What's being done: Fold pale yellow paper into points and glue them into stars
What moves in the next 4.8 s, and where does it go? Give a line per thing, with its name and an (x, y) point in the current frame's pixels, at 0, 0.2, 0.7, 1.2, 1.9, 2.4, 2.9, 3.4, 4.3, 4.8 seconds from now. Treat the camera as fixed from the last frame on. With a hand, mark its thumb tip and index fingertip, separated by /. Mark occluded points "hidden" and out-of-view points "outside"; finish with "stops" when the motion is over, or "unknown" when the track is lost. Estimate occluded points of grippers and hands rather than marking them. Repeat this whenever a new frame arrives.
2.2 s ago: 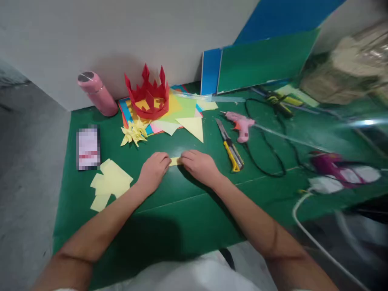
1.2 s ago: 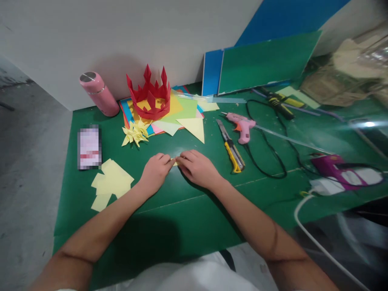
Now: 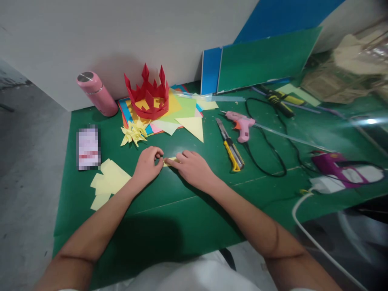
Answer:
folded pale yellow paper piece: (172, 161) (171, 161) (175, 162) (180, 161) (182, 149) (183, 152) (184, 155) (185, 156) (185, 159) (184, 160)
left hand: (160, 158)/(162, 157) (159, 158)/(162, 156) (173, 167)/(177, 165) (174, 164)/(176, 164) (181, 153)/(177, 153) (181, 151)/(177, 157) (182, 154)/(177, 160) (184, 154)/(178, 160) stops
right hand: (178, 166)/(167, 160) (177, 165)/(166, 160) (178, 163)/(176, 161) (181, 167)/(180, 157) (184, 152)/(182, 149) (183, 155)/(181, 149) (184, 156)/(187, 151) (183, 157)/(184, 155) stops

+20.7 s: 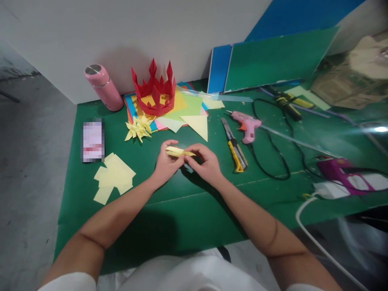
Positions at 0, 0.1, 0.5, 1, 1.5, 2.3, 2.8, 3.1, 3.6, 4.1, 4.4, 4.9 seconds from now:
right hand: (186, 157)/(186, 153) (186, 156)/(186, 154) (184, 159)/(184, 158) (184, 156)/(187, 154) (185, 158)/(186, 158) (187, 154)/(190, 152) (186, 155)/(189, 152) (186, 154)/(192, 150) (188, 155)/(197, 151) (183, 157)/(188, 160) stops

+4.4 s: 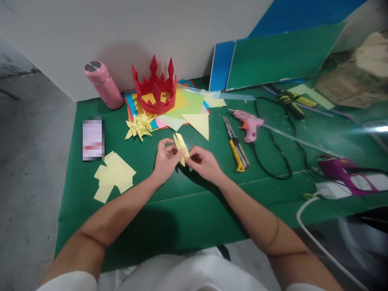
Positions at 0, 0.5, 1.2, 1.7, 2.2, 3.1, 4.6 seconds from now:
folded pale yellow paper piece: (181, 149) (184, 150) (187, 147) (186, 150) (186, 151) (185, 153) (185, 156)
left hand: (186, 150)/(172, 143) (188, 152)/(172, 144) (191, 156)/(182, 150) (187, 152)/(182, 150) (189, 153)/(185, 151) (186, 150)/(183, 157) (186, 151)/(183, 156)
right hand: (181, 160)/(190, 161) (187, 153)/(190, 159) (188, 152)/(191, 160) (184, 155)/(192, 161) (191, 151)/(193, 141) (189, 152)/(187, 151) (189, 154)/(186, 153)

